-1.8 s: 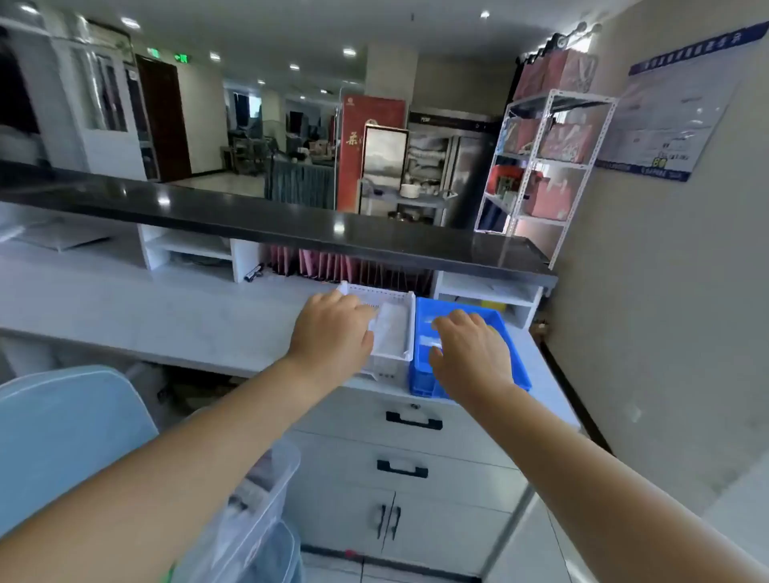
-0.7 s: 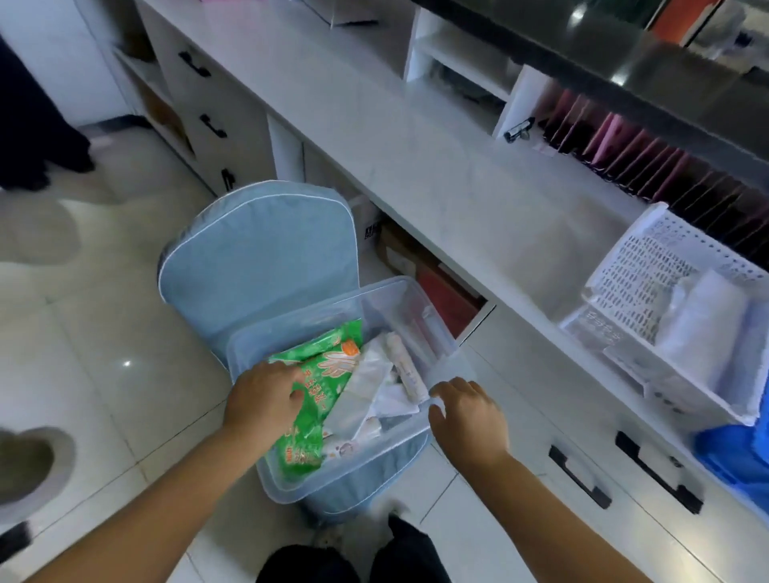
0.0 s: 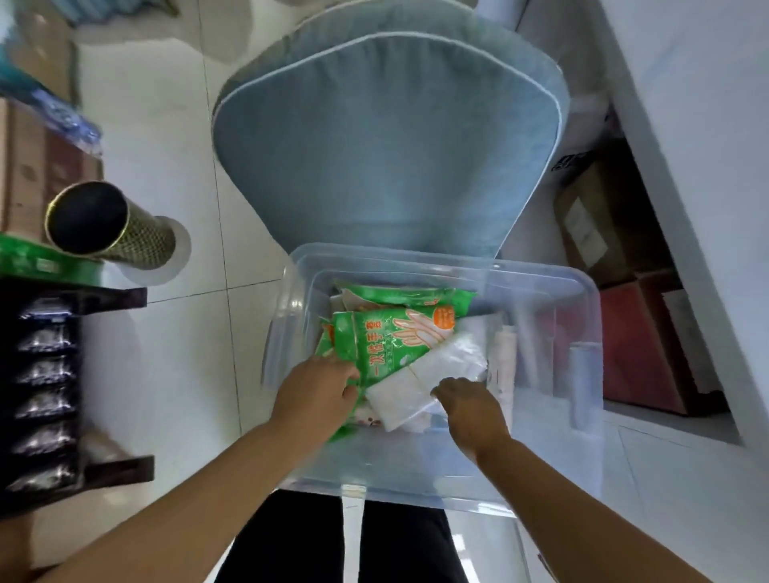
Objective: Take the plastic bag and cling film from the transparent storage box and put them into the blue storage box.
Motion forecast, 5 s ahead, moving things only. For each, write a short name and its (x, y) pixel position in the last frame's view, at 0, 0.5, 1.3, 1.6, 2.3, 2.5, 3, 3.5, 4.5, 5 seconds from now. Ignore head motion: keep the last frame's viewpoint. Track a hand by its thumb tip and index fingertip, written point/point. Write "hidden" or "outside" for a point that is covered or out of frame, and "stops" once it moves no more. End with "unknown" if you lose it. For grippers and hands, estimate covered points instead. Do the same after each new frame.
rubber-banded bundle of plastic bags: (427, 379) (415, 377) (411, 371) (418, 361) outside hidden hidden hidden hidden outside
left hand: (353, 380)/(356, 376) (391, 384)/(391, 374) (379, 358)/(379, 353) (370, 306)/(381, 303) outside unknown
right hand: (455, 416)/(433, 395) (446, 374)/(426, 366) (451, 368)/(451, 368) (458, 410)/(456, 394) outside unknown

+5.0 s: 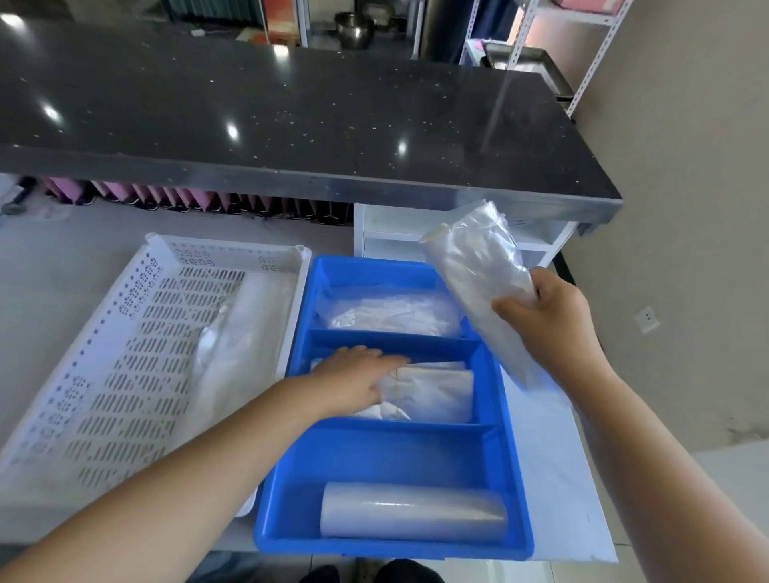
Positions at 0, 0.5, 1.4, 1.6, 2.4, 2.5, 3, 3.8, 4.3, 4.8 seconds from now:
rubber-banded bundle of plastic bags: (406, 391) (367, 406) hidden hidden hidden hidden hidden hidden hidden hidden
loose stack of clear plastic bags: (495, 292) (381, 369) (383, 393) stops
cling film roll with bear label: (40, 575) (40, 575) (40, 575) (40, 575) (40, 575) (40, 575) (40, 575) (40, 575) (28, 582) outside
left hand: (379, 386)/(407, 353) (348, 360)/(349, 299) (296, 385)/(320, 341) (176, 443)/(188, 392) outside outside outside outside outside outside
right hand: (500, 301)/(514, 307) (396, 363)/(397, 352) (370, 375)/(366, 350) (292, 397)/(286, 374) outside outside outside outside outside/(53, 564) outside

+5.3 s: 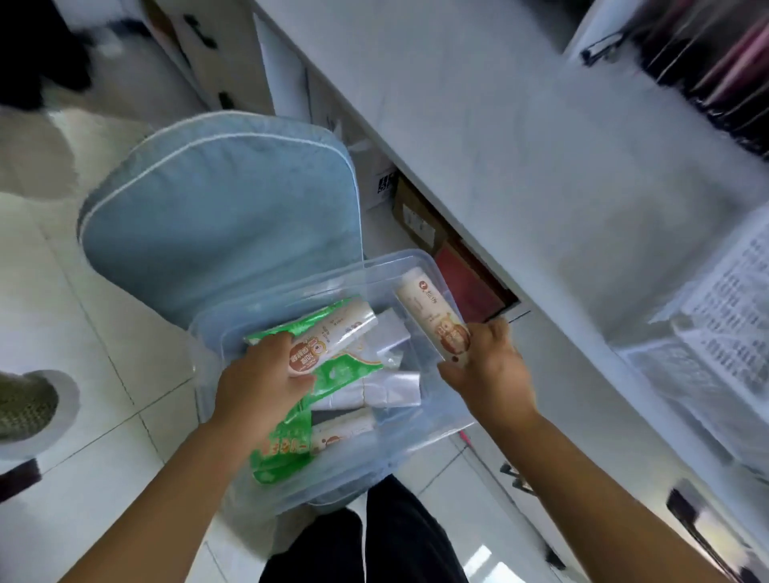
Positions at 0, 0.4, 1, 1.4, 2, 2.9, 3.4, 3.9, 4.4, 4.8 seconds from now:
cling film roll with bear label: (329, 338) (491, 304) outside outside outside outside outside outside outside outside
cling film roll with bear label: (434, 315) (666, 365) outside outside outside stops
left hand: (313, 371)/(295, 348) (466, 353)/(449, 327) outside outside outside outside outside outside outside outside
right hand: (443, 362)/(466, 339) (644, 448)/(693, 411) outside outside outside outside outside outside outside outside

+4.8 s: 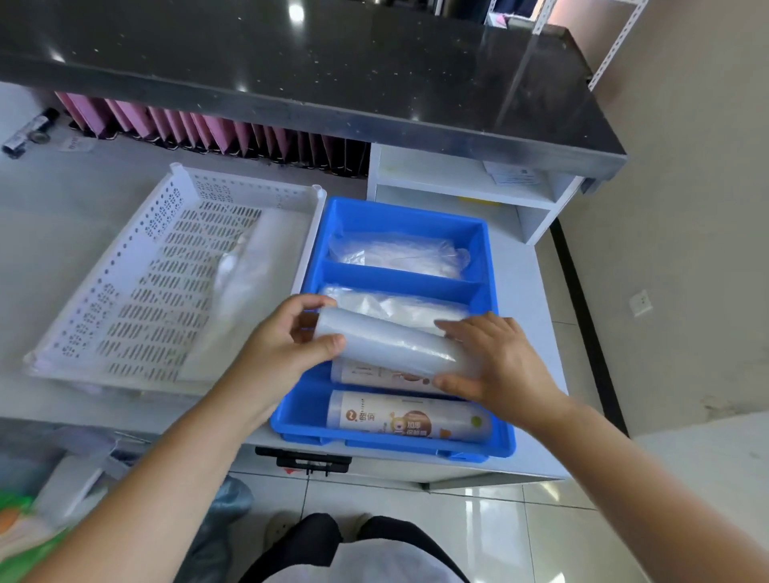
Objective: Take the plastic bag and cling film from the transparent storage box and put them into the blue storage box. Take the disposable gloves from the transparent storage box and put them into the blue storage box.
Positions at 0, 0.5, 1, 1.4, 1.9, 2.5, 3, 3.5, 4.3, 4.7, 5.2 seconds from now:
unlabelled cling film roll: (396, 344) (399, 383) (387, 384) (416, 375) stops
left hand: (339, 341)/(337, 304) (354, 381)/(352, 341) (306, 375)/(300, 336) outside outside outside outside outside outside outside outside
right hand: (432, 383)/(442, 327) (438, 412)/(445, 370) (371, 387)/(367, 344) (103, 454)/(83, 438) outside outside outside outside outside outside outside

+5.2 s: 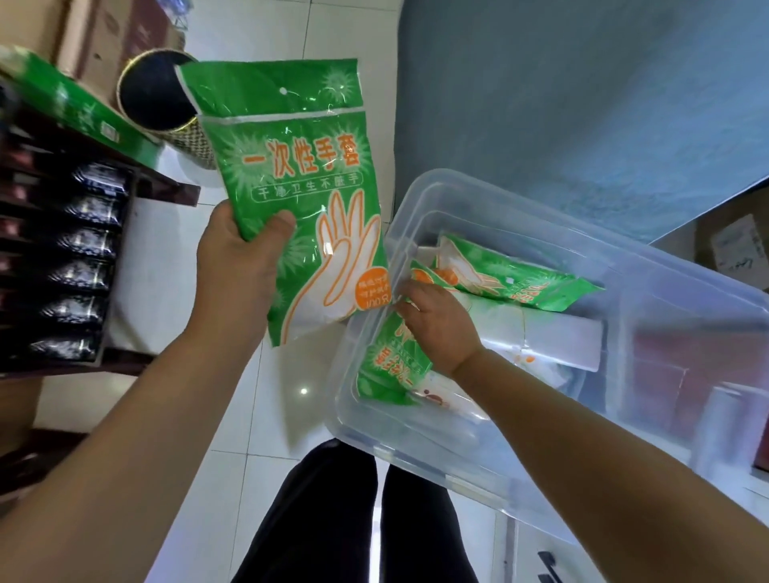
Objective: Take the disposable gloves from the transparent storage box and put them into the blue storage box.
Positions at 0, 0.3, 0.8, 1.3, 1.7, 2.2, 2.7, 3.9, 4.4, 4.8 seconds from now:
green pack of disposable gloves: (298, 198) (304, 199) (393, 194) (652, 249) outside hidden hidden hidden hidden hidden
green pack of disposable gloves: (402, 346) (422, 356) (540, 331) (713, 308) outside hidden hidden hidden hidden outside
left hand: (287, 207)/(277, 192) (295, 213)/(286, 195) (371, 201)/(367, 178) (753, 263)/outside unknown
right hand: (408, 325)/(400, 309) (443, 329)/(433, 322) (619, 359)/(620, 376) outside unknown

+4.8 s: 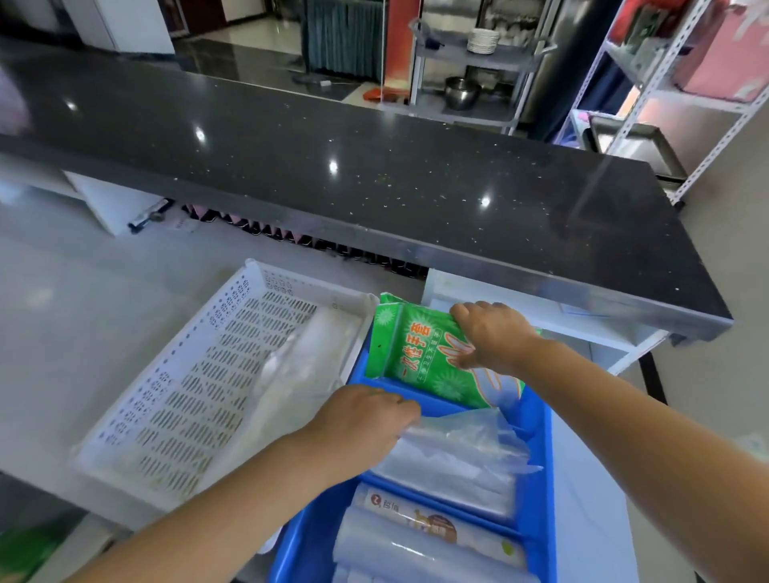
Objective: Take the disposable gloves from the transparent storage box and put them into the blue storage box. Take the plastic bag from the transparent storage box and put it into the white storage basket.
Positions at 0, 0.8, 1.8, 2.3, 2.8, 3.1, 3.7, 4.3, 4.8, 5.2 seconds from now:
green pack of disposable gloves: (445, 343) (440, 331) (465, 324) (465, 324) (465, 324) (465, 324) (465, 324) (465, 324) hidden hidden
green pack of disposable gloves: (441, 355) (441, 348) (459, 348) (459, 348) (459, 348) (459, 348) (459, 348) (459, 348) hidden hidden
bunch of loose clear plastic gloves: (466, 439) (483, 409) (432, 381) (459, 387) (461, 387) (440, 378) (423, 409) (423, 409) hidden hidden
left hand: (364, 454)/(382, 441) (417, 394)/(426, 392) (394, 372)/(411, 344) (392, 371)/(400, 372) (386, 373)/(406, 376) (409, 402)/(421, 385) (353, 395)/(356, 386) outside outside outside
right hand: (453, 360)/(457, 317) (466, 334)/(462, 318) (474, 399)/(471, 374) (505, 406)/(508, 383) (536, 411)/(507, 370) (478, 418)/(468, 394) (441, 418)/(438, 422) outside outside outside

